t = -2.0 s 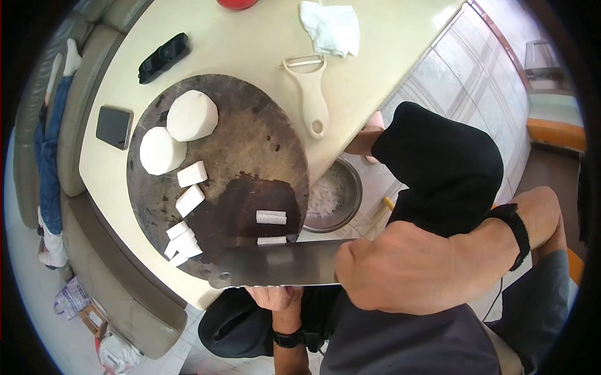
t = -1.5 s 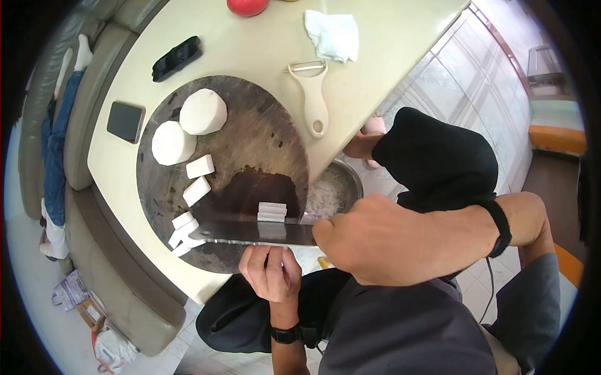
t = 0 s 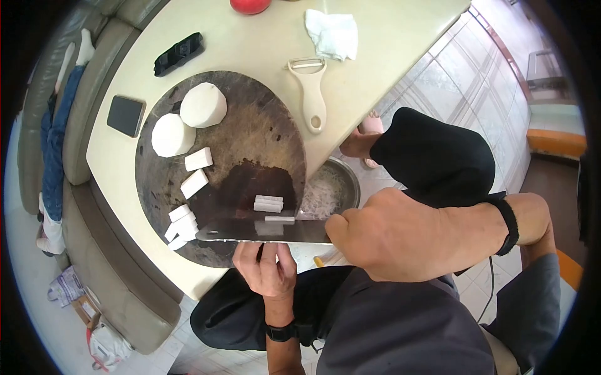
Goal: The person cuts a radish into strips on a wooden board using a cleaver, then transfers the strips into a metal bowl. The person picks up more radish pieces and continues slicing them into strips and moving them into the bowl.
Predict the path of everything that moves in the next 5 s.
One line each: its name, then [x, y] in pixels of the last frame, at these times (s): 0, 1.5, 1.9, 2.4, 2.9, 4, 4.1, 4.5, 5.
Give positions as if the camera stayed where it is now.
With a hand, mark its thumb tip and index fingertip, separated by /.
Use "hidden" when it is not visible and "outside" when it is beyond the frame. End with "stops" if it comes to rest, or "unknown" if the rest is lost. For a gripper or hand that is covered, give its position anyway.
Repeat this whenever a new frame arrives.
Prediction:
steel cleaver: [267, 231] [271, 249] [281, 249] [275, 248] [249, 241] [258, 254] [265, 250] [250, 249] [263, 251]
left hand: [273, 241]/[272, 236] [272, 246]/[267, 240] [282, 242]/[272, 240] [287, 244]/[272, 242] [274, 243]/[272, 241] stops
right hand: [363, 250]/[359, 238] [363, 264]/[364, 251] [374, 265]/[374, 250] [368, 259]/[365, 246] [335, 258]/[330, 244] [348, 267]/[346, 256] [353, 268]/[353, 257] [333, 259]/[327, 247] [351, 264]/[352, 255]

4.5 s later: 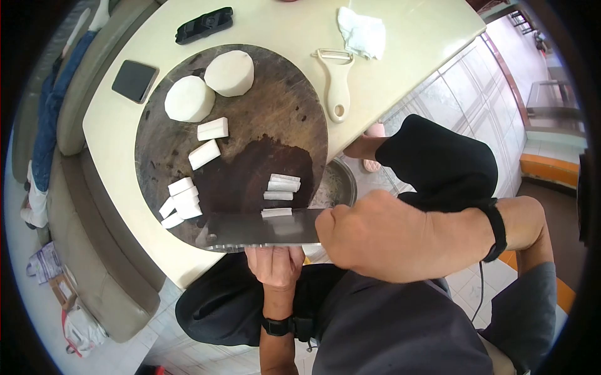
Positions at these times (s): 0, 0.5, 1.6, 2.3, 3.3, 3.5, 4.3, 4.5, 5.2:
steel cleaver: [263, 229] [277, 233] [274, 230] [260, 180] [264, 226] [262, 237] [275, 249] [264, 249] [269, 248]
left hand: [287, 229]/[281, 227] [284, 232]/[282, 224] [287, 227]/[284, 227] [237, 233]/[229, 212] [257, 241]/[247, 238] [267, 246]/[262, 241] [266, 248]/[258, 239] [267, 247]/[257, 239] [262, 253]/[259, 241]
right hand: [351, 246]/[348, 232] [370, 251]/[372, 242] [366, 246]/[362, 233] [342, 212]/[359, 220] [345, 241]/[347, 230] [354, 249]/[348, 236] [364, 259]/[360, 243] [350, 259]/[344, 243] [357, 260]/[356, 246]

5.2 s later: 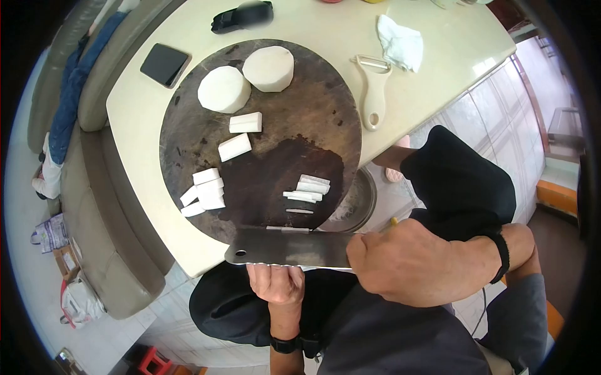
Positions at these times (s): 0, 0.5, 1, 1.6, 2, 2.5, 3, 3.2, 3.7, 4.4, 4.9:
steel cleaver: [291, 248] [287, 243] [290, 247] [279, 242] [295, 245] [278, 234] [294, 263] [301, 239] [321, 216] [356, 194] [362, 186]
small white radish piece: hidden hidden hidden hidden hidden hidden hidden [268, 265] [296, 259] [339, 219] hidden
left hand: [281, 252]/[280, 240] [285, 248]/[282, 243] [285, 248]/[282, 243] [286, 248]/[282, 243] [286, 247]/[282, 244] [278, 249]/[273, 244] [262, 268]/[261, 244] [267, 262]/[260, 247] [285, 253]/[290, 243] [347, 241]/[340, 230] [347, 241]/[349, 233]
right hand: [376, 270]/[378, 256] [368, 266]/[368, 254] [378, 271]/[378, 258] [366, 266]/[363, 254] [384, 267]/[381, 252] [362, 260]/[361, 245] [372, 281]/[388, 284] [382, 269]/[400, 274] [394, 250]/[406, 253] [407, 229]/[409, 223] [413, 232]/[415, 220]

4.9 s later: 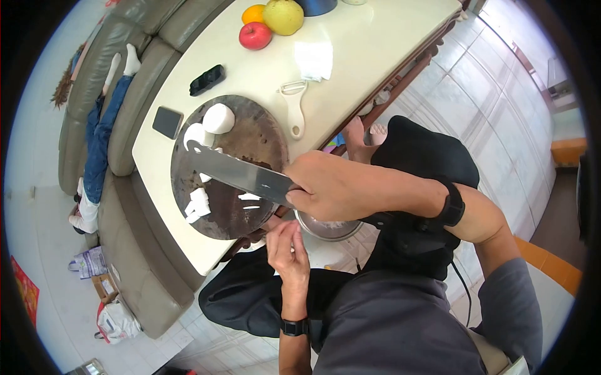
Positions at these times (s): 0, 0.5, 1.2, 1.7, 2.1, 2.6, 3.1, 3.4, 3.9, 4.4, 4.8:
steel cleaver: [242, 174] [239, 188] [244, 217] [250, 215] [242, 210] [232, 204] [235, 183] [237, 180] [242, 177] [241, 186] [241, 191]
white radish strip: hidden hidden hidden hidden hidden hidden hidden hidden [253, 198] [244, 207] [245, 208]
left hand: [296, 228]/[294, 221] [255, 218]/[251, 208] [263, 224]/[254, 219] [263, 224]/[254, 219] [260, 223]/[252, 215] [261, 224]/[248, 215] [271, 228]/[268, 222] [288, 224]/[285, 215] [254, 206]/[249, 197] [255, 225]/[249, 216] [252, 217]/[246, 203]
right hand: [300, 202]/[310, 194] [300, 210]/[311, 205] [310, 221]/[306, 212] [313, 219]/[309, 211] [306, 213]/[304, 206] [301, 212]/[303, 207] [304, 201]/[312, 196] [301, 197]/[308, 188] [304, 200]/[320, 192] [305, 202]/[315, 197] [307, 206]/[312, 201]

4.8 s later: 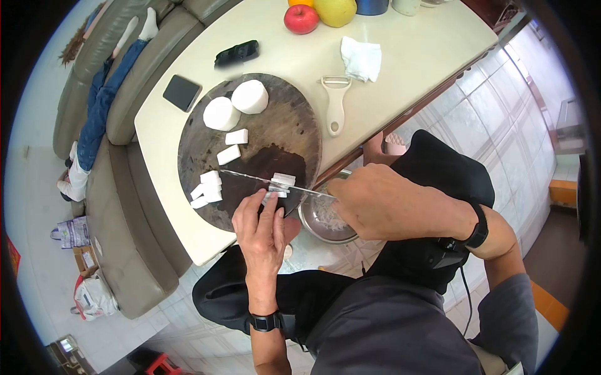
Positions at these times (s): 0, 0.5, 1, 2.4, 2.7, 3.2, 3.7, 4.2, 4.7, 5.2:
steel cleaver: [277, 184] [276, 188] [271, 195] [279, 211] [281, 210] [281, 215] [274, 215] [289, 230] [260, 223] [275, 225]
left hand: [275, 212]/[272, 197] [275, 220]/[271, 207] [270, 218]/[265, 211] [272, 220]/[266, 214] [272, 221]/[268, 216] [274, 222]/[268, 216] [273, 225]/[269, 219] [273, 229]/[268, 226] [272, 231]/[267, 220] [272, 228]/[268, 226]
right hand: [351, 211]/[355, 207] [349, 215]/[353, 206] [343, 221]/[341, 209] [343, 247]/[342, 223] [346, 245]/[345, 222] [346, 248]/[344, 224] [336, 250]/[337, 229] [360, 266]/[353, 247] [324, 262]/[319, 243] [344, 262]/[340, 247]

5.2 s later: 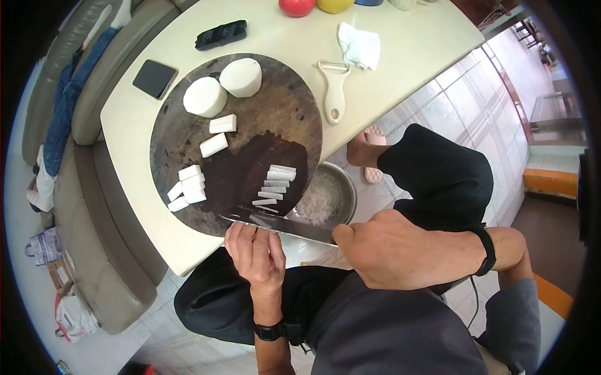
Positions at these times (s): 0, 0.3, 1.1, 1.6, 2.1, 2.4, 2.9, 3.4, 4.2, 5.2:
steel cleaver: [279, 226] [289, 207] [293, 214] [293, 223] [273, 207] [283, 217] [266, 225] [301, 205] [301, 216] [267, 211]
left hand: [268, 229]/[265, 227] [275, 220]/[266, 211] [274, 224]/[267, 216] [273, 226]/[266, 219] [273, 222]/[268, 214] [274, 222]/[267, 216] [270, 230]/[266, 225] [280, 215]/[270, 201] [276, 217]/[269, 209] [277, 217]/[270, 215]
right hand: [362, 260]/[357, 245] [374, 247]/[367, 227] [381, 246]/[378, 231] [373, 257]/[370, 240] [351, 246]/[349, 231] [367, 254]/[363, 237] [345, 257]/[339, 244] [380, 248]/[379, 233] [378, 252]/[376, 237] [348, 245]/[344, 231]

